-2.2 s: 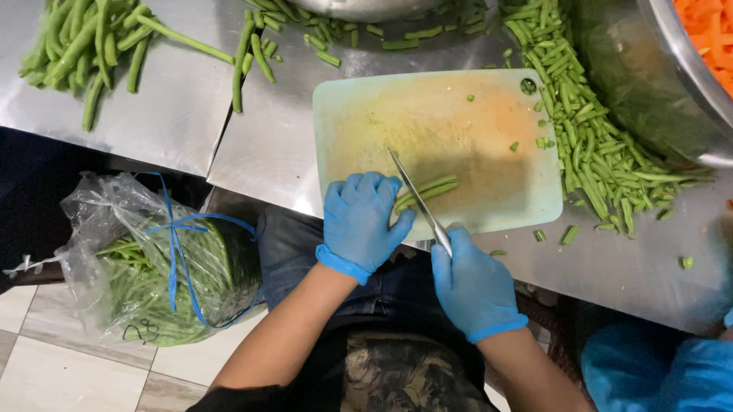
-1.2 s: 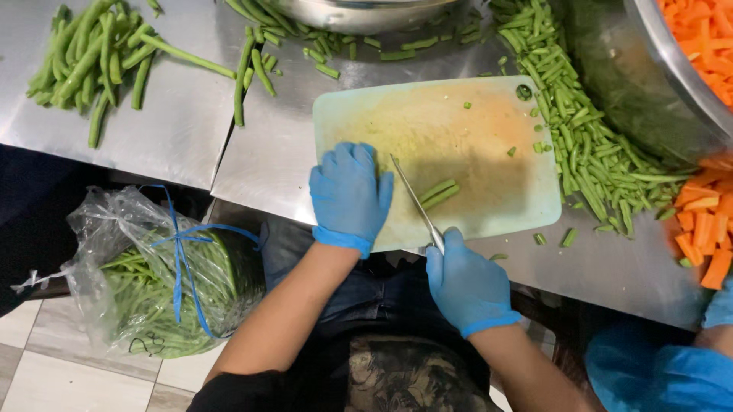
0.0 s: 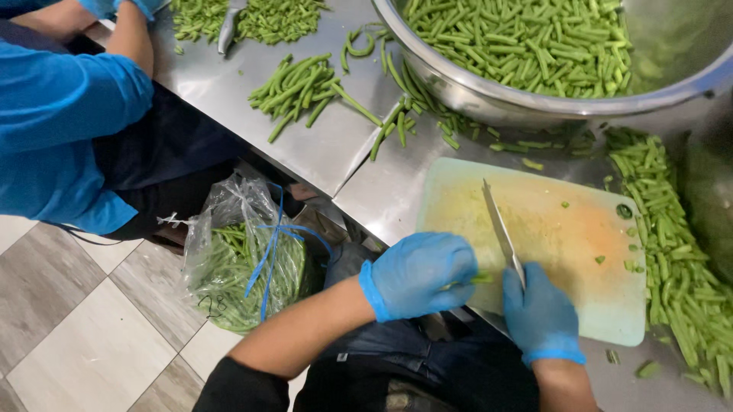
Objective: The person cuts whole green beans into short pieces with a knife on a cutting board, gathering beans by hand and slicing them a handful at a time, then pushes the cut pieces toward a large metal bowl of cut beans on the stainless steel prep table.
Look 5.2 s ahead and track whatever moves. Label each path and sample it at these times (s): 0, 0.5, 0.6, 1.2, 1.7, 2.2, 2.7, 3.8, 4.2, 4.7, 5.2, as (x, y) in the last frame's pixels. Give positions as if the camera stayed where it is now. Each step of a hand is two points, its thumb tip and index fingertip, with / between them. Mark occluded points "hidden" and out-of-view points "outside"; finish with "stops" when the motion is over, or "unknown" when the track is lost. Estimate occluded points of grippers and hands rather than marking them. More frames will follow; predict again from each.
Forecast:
steel kitchen knife: (511, 252) (512, 265) (508, 270) (500, 267) (507, 270) (641, 317) (613, 304) (638, 272) stops
handful of whole green beans: (298, 85) (298, 85) (298, 85) (310, 83) (401, 140) (503, 240) (495, 250) (500, 245) (496, 243) (489, 239) (478, 253)
left hand: (467, 293)/(467, 275) outside (320, 44)/(298, 45) (311, 88)/(312, 85) (393, 163)/(391, 155) (478, 255)/(487, 223) (463, 276)/(484, 212) (480, 267)/(480, 241) (472, 262)/(479, 238) (442, 239)/(453, 227) (413, 206)/(420, 194)
right hand: (504, 275)/(518, 276) (511, 290)/(519, 287) (507, 292)/(516, 289) (503, 296)/(513, 288) (492, 296)/(500, 290) (597, 338)/(580, 333) (596, 323)/(609, 323) (560, 241)/(554, 229) (519, 219)/(510, 206) (492, 265)/(494, 231) (480, 262)/(484, 245)

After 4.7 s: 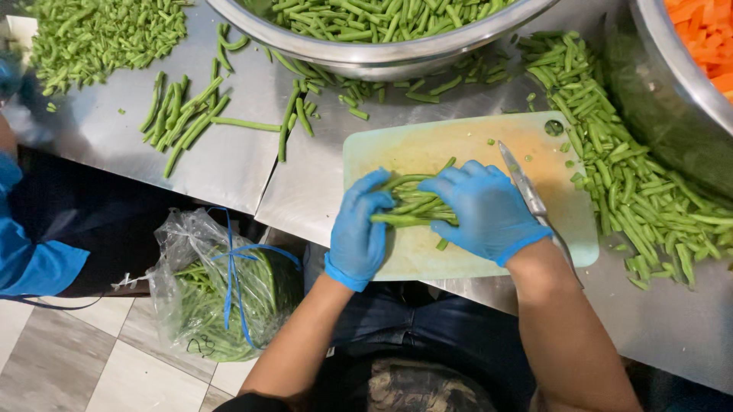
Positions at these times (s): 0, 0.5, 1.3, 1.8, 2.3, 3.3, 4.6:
handful of whole green beans: (415, 204) (413, 217) (514, 119) (437, 187) (443, 186) (444, 183) (443, 175)
small bunch of curved green beans: hidden (392, 184) (439, 188) (287, 138) (286, 152) stops
left hand: (378, 214)/(384, 200) (342, 189)/(345, 174) (446, 224)/(429, 189) (313, 166)/(285, 130) (444, 215)/(436, 191) (459, 212)/(442, 145) (458, 203)/(435, 144)
right hand: (435, 224)/(426, 190) (428, 223)/(425, 204) (506, 153)/(487, 152) (449, 202)/(444, 174) (472, 179)/(467, 164) (482, 144)/(457, 128) (497, 143)/(459, 117)

